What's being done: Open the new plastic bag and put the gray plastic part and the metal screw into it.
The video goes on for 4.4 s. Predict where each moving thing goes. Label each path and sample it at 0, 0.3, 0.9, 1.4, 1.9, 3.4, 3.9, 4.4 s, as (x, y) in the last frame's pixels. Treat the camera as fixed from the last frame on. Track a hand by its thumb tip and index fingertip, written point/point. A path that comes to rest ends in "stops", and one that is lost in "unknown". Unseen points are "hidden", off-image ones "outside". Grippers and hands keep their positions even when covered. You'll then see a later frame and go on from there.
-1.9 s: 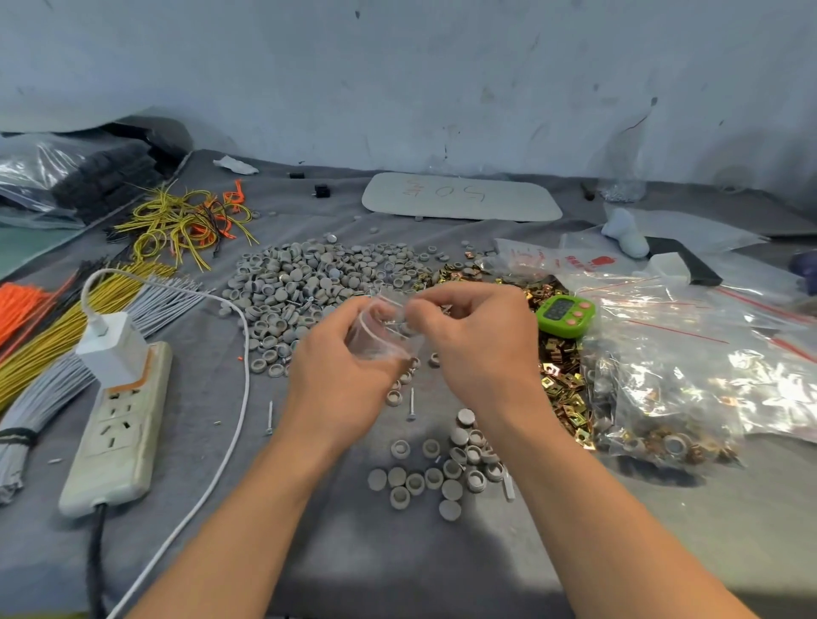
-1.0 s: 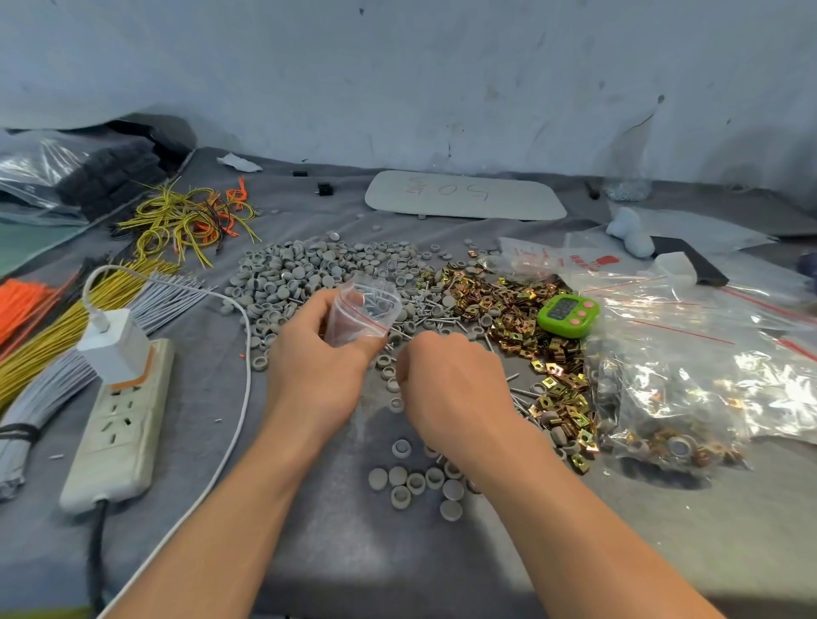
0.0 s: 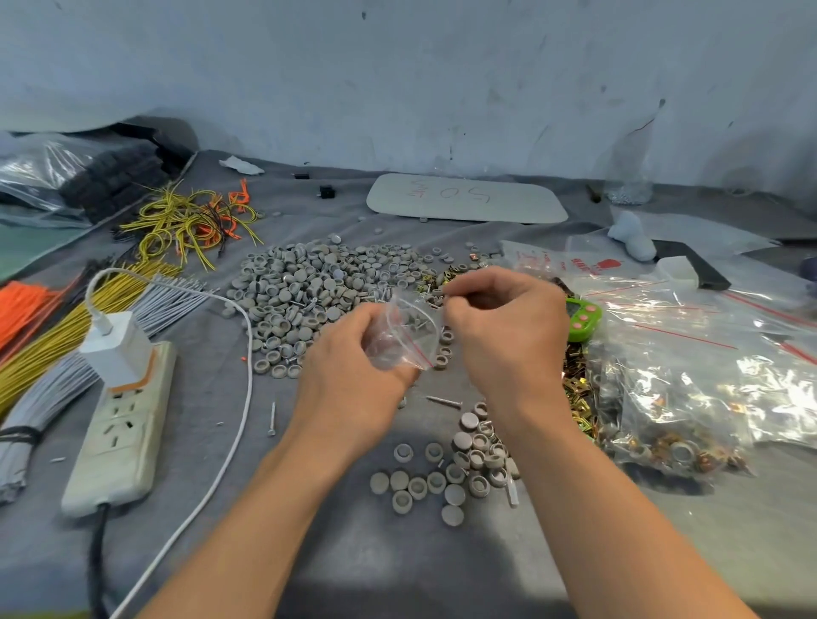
small clear zip bag with red stripe: (402, 336) (391, 344) (342, 320) (349, 325) (359, 323) (367, 327) (394, 335) (372, 328)
left hand: (417, 360)/(403, 325) (422, 356)/(414, 324) (370, 323)/(354, 306) (379, 333)/(363, 311) (390, 333)/(370, 308) (400, 338)/(377, 310) (428, 351)/(400, 316) (403, 342)/(376, 326)
right hand: (449, 305)/(440, 295) (398, 331)/(393, 321) (418, 386)/(401, 376) (413, 398)/(398, 372) (443, 390)/(420, 384) (440, 417)/(425, 412) (432, 307)/(422, 292) (456, 298)/(443, 303)

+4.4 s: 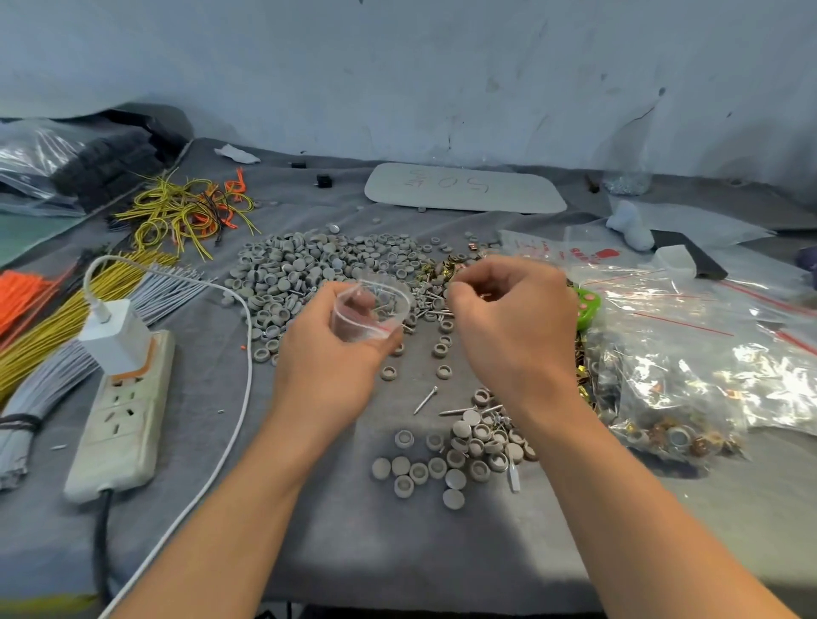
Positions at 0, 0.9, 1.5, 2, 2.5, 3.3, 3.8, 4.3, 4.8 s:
small clear zip bag with red stripe: (370, 316) (395, 328) (381, 337) (450, 299) (482, 290) (479, 300) (458, 294) (400, 330) (400, 344)
silver metal screw: (440, 311) (404, 296) hidden hidden hidden hidden hidden hidden hidden
left hand: (401, 330)/(374, 315) (438, 344)/(401, 310) (407, 298)/(387, 281) (418, 344)/(435, 343) (422, 365)/(420, 347) (436, 341)/(446, 334) (417, 394)/(426, 337) (428, 352)/(427, 322) (380, 295)/(366, 254)
right hand: (454, 287)/(441, 292) (425, 301)/(420, 273) (373, 443)/(367, 333) (431, 339)/(414, 328) (436, 376)/(436, 335) (459, 364)/(462, 344) (446, 370)/(436, 345) (436, 380)/(424, 375) (398, 389)/(422, 392)

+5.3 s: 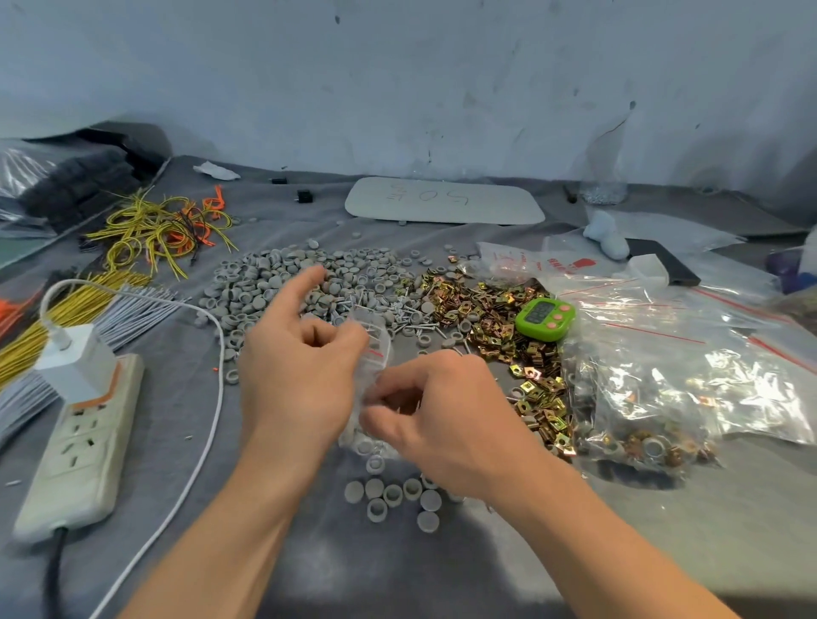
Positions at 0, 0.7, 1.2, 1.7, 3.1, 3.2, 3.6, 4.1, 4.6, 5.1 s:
small clear zip bag with red stripe: (366, 376) (451, 393) (446, 389) (448, 378) (442, 373) (441, 373) (445, 374) (432, 368) (427, 367) (454, 381)
brass metal clip: hidden hidden (523, 370) (485, 352) (470, 337) (474, 341) (461, 339) hidden hidden hidden
left hand: (354, 326)/(321, 257) (444, 366)/(448, 307) (437, 363)/(442, 314) (440, 353)/(442, 307) (428, 345)/(438, 310) (425, 343)/(436, 305) (429, 346)/(441, 309) (418, 342)/(426, 304) (402, 342)/(406, 358) (435, 341)/(445, 351)
right hand: (369, 410)/(367, 408) (544, 393)/(515, 377) (532, 365)/(524, 377) (485, 363)/(488, 353) (472, 340)/(470, 337) (480, 348)/(467, 337) (468, 343)/(469, 344) (516, 347)/(502, 349) (539, 405)/(512, 407) (533, 405)/(525, 409)

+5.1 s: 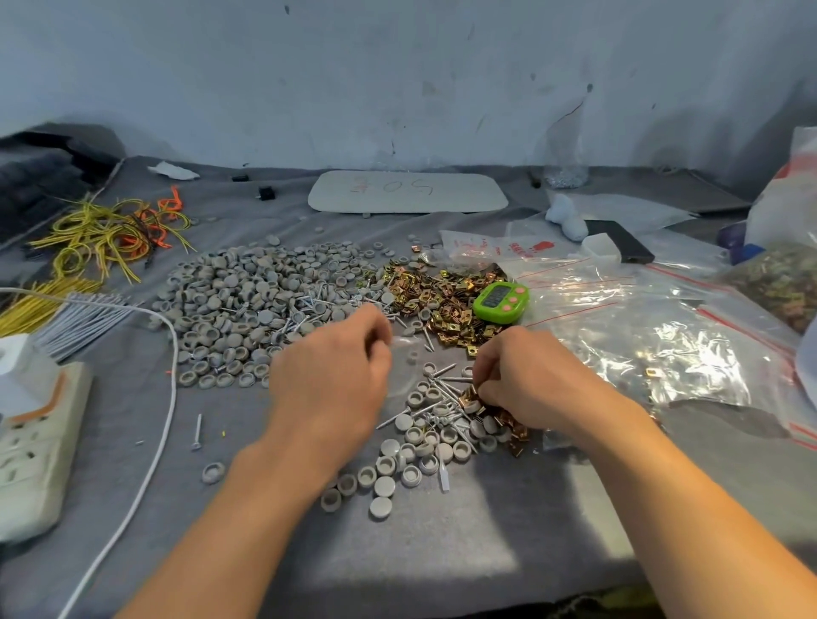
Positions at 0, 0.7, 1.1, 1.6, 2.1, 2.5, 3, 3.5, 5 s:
small clear zip bag with red stripe: (398, 368) (401, 373) (403, 369) (405, 393) (396, 390) (397, 379) (396, 395) (409, 379) (365, 325)
brass metal clip: hidden (463, 369) (456, 364) (446, 352) (434, 339) (422, 326) (409, 345) (437, 336) (374, 299)
left hand: (378, 330)/(388, 339) (378, 345)/(388, 351) (395, 353)/(399, 338) (433, 345)/(429, 349) (427, 353)/(422, 338) (400, 335)/(402, 317) (419, 357)/(416, 329) (416, 341)/(410, 318) (346, 307)/(369, 280)
right hand: (484, 386)/(475, 390) (468, 370)/(453, 359) (463, 369)/(447, 354) (435, 367)/(426, 347) (422, 357)/(403, 337) (421, 347)/(414, 315) (412, 357)/(406, 340) (442, 350)/(436, 337) (386, 304)/(370, 286)

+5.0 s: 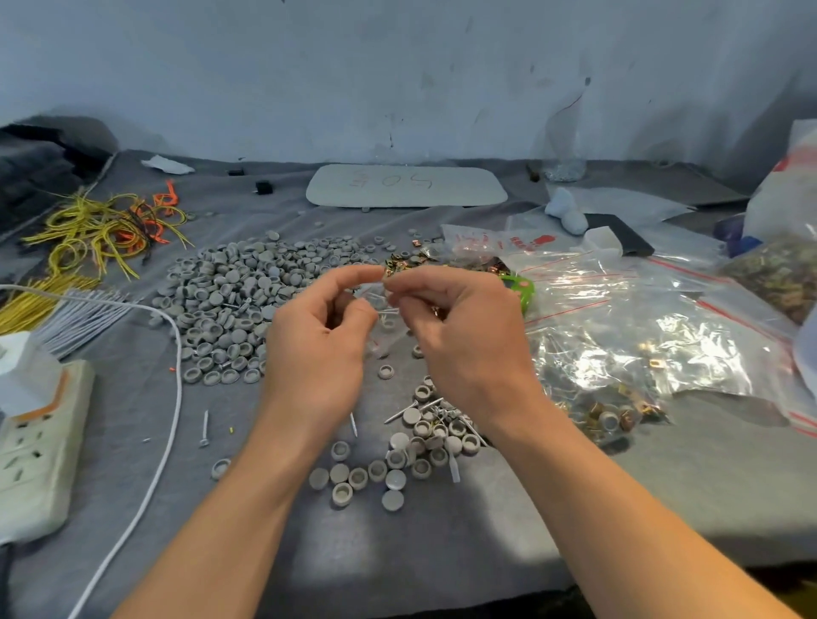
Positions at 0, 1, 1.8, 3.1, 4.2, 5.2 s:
small clear zip bag with red stripe: (380, 319) (414, 324) (415, 330) (421, 348) (419, 363) (420, 358)
left hand: (361, 301)/(387, 273) (393, 308)/(422, 286) (398, 314)/(425, 281) (382, 324)/(370, 293) (404, 318)/(397, 305) (388, 308)/(389, 303)
right hand: (402, 298)/(386, 280) (510, 386)/(507, 388) (443, 330)/(443, 320) (434, 289)/(437, 297) (407, 306)/(407, 313) (426, 302)/(431, 318)

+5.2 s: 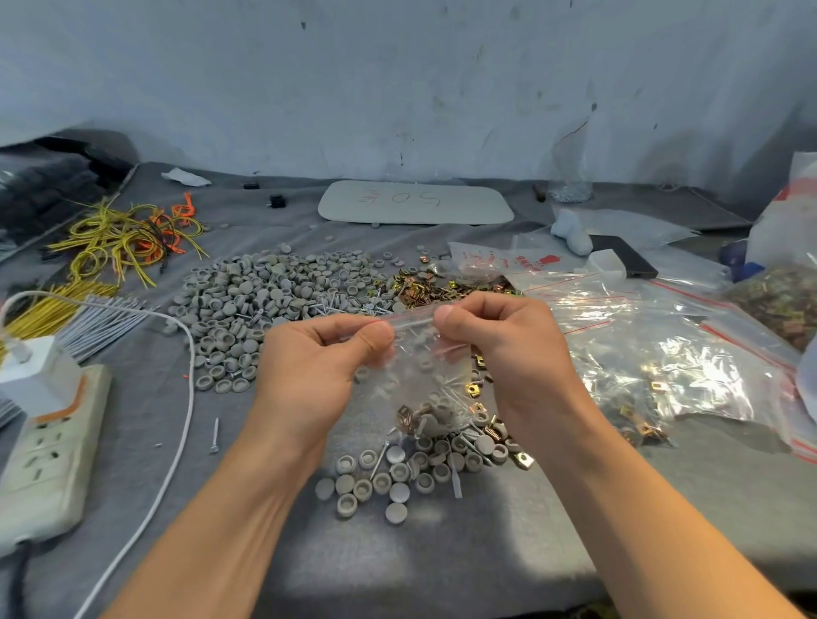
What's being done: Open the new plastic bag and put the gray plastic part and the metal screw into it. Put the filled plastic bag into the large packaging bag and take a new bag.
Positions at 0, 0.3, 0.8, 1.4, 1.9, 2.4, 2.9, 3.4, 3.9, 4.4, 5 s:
small clear zip bag with red stripe: (424, 373) (425, 371) (441, 313) (478, 319) (502, 322) (599, 339) (603, 344) (630, 341) stops
empty clear zip bag: hidden hidden hidden hidden hidden (761, 372) (761, 372) (761, 372) (774, 389) outside (736, 416)
left hand: (394, 324)/(394, 319) (380, 315)/(385, 317) (381, 323)/(395, 316) (444, 397)/(438, 351) (469, 384)/(461, 369) (635, 417)/(624, 337) (625, 412)/(615, 344) (660, 422)/(637, 345) (657, 440)/(660, 371) (660, 442)/(660, 374) (661, 396)/(677, 376)
right hand: (431, 319)/(435, 334) (441, 309)/(439, 327) (439, 357)/(430, 357) (424, 337)/(408, 340) (502, 368)/(514, 378) (600, 398)/(628, 380) (709, 418)/(680, 370) (715, 420)/(701, 397) (720, 438)/(709, 425) (730, 402)/(747, 410) (699, 382)/(711, 382)

